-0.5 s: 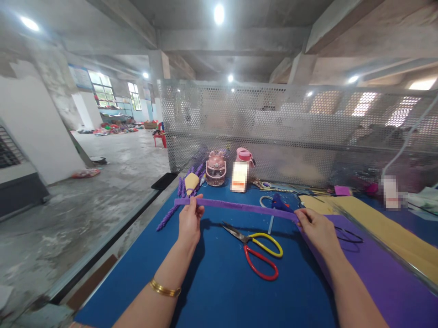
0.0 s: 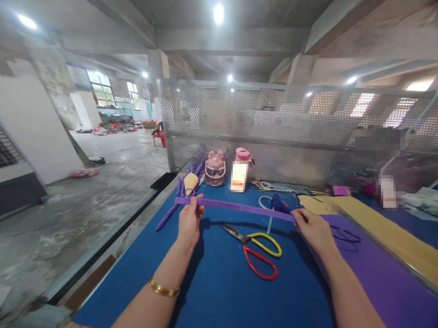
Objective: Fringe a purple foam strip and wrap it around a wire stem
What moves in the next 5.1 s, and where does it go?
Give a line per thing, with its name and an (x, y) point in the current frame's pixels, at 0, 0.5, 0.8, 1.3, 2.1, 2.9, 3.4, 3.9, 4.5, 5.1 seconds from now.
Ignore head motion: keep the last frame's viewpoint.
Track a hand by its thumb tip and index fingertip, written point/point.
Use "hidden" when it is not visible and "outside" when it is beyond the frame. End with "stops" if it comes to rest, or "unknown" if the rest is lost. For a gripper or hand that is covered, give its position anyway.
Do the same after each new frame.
purple foam strip: (245, 208) (244, 208) (245, 209) (246, 210) (244, 208) (235, 240) (233, 232) (225, 272) (214, 293) (211, 294)
left hand: (198, 196)/(202, 196) (198, 196)/(202, 196) (198, 196)/(202, 196) (197, 196)/(200, 195) (191, 195)/(196, 195) (201, 197)/(206, 198) (205, 197)/(208, 197) (227, 210)/(226, 222) (246, 235)/(245, 245) (243, 228)/(244, 240)
right hand: (294, 212)/(291, 216) (293, 213)/(291, 217) (292, 213)/(289, 216) (295, 212)/(290, 214) (296, 211)/(291, 211) (244, 236)/(246, 237) (237, 241)/(237, 251) (241, 232)/(237, 240) (251, 224)/(247, 225) (248, 227)/(242, 228)

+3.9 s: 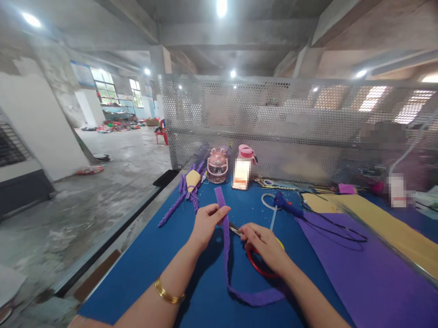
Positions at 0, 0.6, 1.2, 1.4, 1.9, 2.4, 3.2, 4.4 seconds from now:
purple foam strip: (227, 269) (216, 290) (213, 291) (212, 295) (213, 297) (213, 299) (213, 304) (213, 305)
left hand: (229, 208)/(228, 219) (248, 233)/(247, 243) (245, 226)/(246, 237) (243, 225)/(244, 229) (240, 220)/(239, 225) (241, 222)/(242, 226) (240, 222)/(241, 226) (241, 225)/(242, 223)
right hand: (243, 230)/(239, 238) (253, 222)/(249, 223) (250, 225)/(245, 226) (248, 227)/(243, 227) (248, 224)/(243, 229) (245, 227)/(242, 233) (246, 230)/(242, 231) (248, 229)/(243, 228)

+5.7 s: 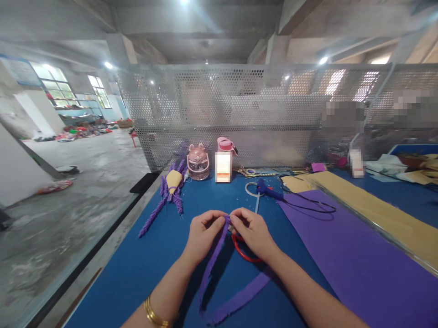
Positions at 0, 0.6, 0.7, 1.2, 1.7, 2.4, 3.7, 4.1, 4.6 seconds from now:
purple foam strip: (202, 305) (203, 303) (202, 302) (202, 304) (202, 304) (201, 306) (201, 304) (200, 299) (200, 290)
left hand: (225, 218)/(229, 218) (224, 218)/(229, 217) (224, 218)/(229, 218) (223, 218)/(228, 218) (224, 219)/(229, 219) (224, 218)/(228, 221) (225, 217)/(231, 218) (228, 220)/(231, 222) (229, 219)/(230, 229)

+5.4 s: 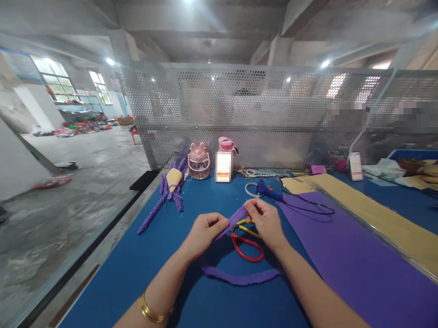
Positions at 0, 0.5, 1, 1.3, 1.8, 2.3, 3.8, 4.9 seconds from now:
purple foam strip: (205, 266) (209, 237) (208, 223) (185, 238) (175, 243) (172, 246) (169, 247) (168, 247)
scissors with red and yellow handles: (243, 238) (243, 238) (243, 238) (243, 238) (243, 238) (244, 235) (272, 218) (292, 225)
left hand: (231, 220)/(227, 232) (224, 222)/(219, 231) (216, 209)/(218, 210) (226, 220)/(231, 212) (224, 217)/(224, 229) (219, 212)/(217, 225) (213, 207)/(214, 215) (217, 210)/(219, 219)
right hand: (246, 202)/(245, 209) (270, 189)/(267, 194) (251, 199)/(250, 205) (235, 212)/(233, 218) (237, 218)/(240, 222) (248, 240)/(247, 230) (280, 225)/(277, 221) (298, 227)/(298, 228)

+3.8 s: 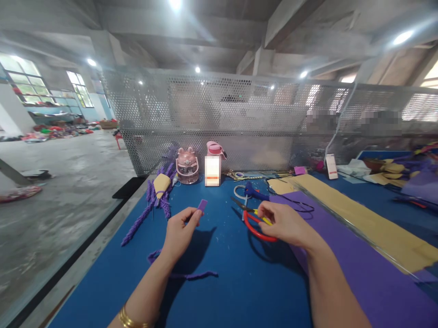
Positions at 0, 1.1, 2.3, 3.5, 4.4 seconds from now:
purple foam strip: (155, 257) (155, 257) (190, 243) (200, 264) (190, 272)
scissors with red and yellow handles: (255, 219) (277, 224) (283, 228) stops
left hand: (201, 212)/(202, 219) (205, 214)/(207, 223) (213, 228)/(209, 242) (131, 302)/(132, 309) (224, 219)/(225, 222)
right hand: (265, 225)/(263, 221) (283, 226)/(283, 227) (258, 198)/(257, 201) (252, 201)/(250, 203) (227, 222)/(223, 225)

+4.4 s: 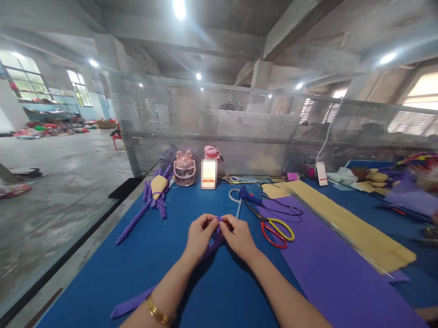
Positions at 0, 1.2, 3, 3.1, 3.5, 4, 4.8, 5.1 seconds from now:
thin wire stem: hidden hidden hidden hidden hidden (359, 188) (224, 191) (225, 190)
left hand: (218, 219)/(218, 222) (219, 219)/(219, 223) (219, 220)/(219, 224) (220, 220)/(220, 224) (220, 220)/(220, 224) (220, 220)/(220, 224) (210, 213)/(211, 210) (210, 217)/(212, 219)

